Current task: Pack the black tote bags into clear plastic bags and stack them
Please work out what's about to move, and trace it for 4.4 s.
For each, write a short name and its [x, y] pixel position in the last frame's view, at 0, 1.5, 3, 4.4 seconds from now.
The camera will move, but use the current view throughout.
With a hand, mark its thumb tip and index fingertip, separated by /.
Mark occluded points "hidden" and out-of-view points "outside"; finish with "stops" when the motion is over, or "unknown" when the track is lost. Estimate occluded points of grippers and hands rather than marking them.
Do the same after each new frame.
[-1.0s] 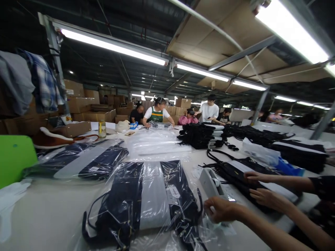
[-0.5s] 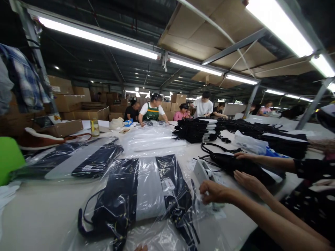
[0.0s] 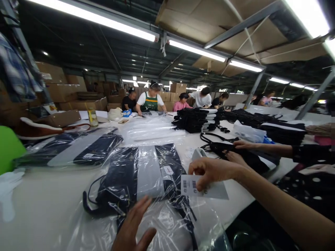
white barcode label sheet: [202, 187] [148, 204] [147, 213] [127, 212]
left hand: [150, 225]/[151, 202] [144, 196]/[142, 179] [149, 206]/[147, 215] [136, 194]/[132, 205]
right hand: [198, 192]/[191, 182] [148, 201]/[150, 201] [152, 212]/[151, 209] [140, 205]/[137, 201]

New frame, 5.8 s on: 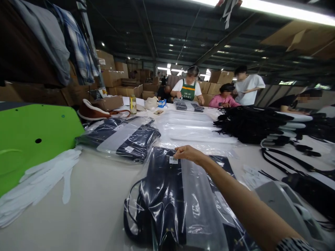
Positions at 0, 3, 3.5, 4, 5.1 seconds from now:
black tote bag in clear plastic bag: [191, 202] [191, 202] [196, 212] [195, 202] [253, 190]
small white barcode sticker: [173, 160] [172, 168] [175, 167] [173, 162] hidden

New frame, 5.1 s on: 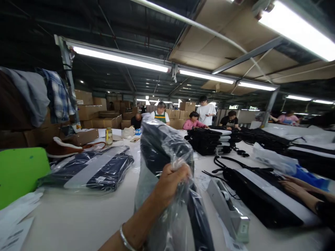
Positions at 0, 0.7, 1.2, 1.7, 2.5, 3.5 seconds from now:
black tote bag in clear plastic bag: [167, 178] [159, 215] [162, 222] [155, 212] [155, 219] [155, 219]
left hand: [188, 163]/[188, 176] [185, 227]/[185, 209] [127, 247]/[128, 248] outside outside outside

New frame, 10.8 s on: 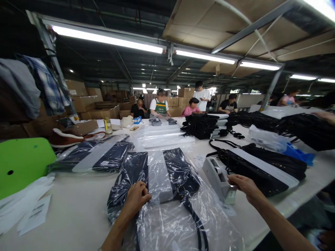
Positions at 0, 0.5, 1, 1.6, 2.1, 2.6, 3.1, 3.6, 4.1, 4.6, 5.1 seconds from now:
black tote bag in clear plastic bag: [159, 185] [158, 186] [158, 186] [158, 185] [158, 187] [153, 180] [149, 183] [148, 186] [150, 181] stops
piece of clear tape: [227, 178] [190, 186] [153, 194] hidden hidden hidden hidden hidden hidden hidden hidden
left hand: [148, 195]/[147, 197] [148, 196]/[147, 196] [149, 196]/[147, 197] [149, 197]/[147, 196] [118, 195]/[107, 190] [120, 171]/[119, 163] outside outside outside [137, 214]/[134, 197] [139, 197]/[146, 193]
right hand: [228, 176]/[229, 180] [239, 204]/[243, 209] [155, 194]/[158, 196] [158, 191]/[165, 171] [186, 180]/[190, 167] [181, 189]/[184, 180] [182, 214]/[172, 209] outside [158, 194]/[159, 200] [151, 192]/[152, 196] [151, 194]/[151, 198]

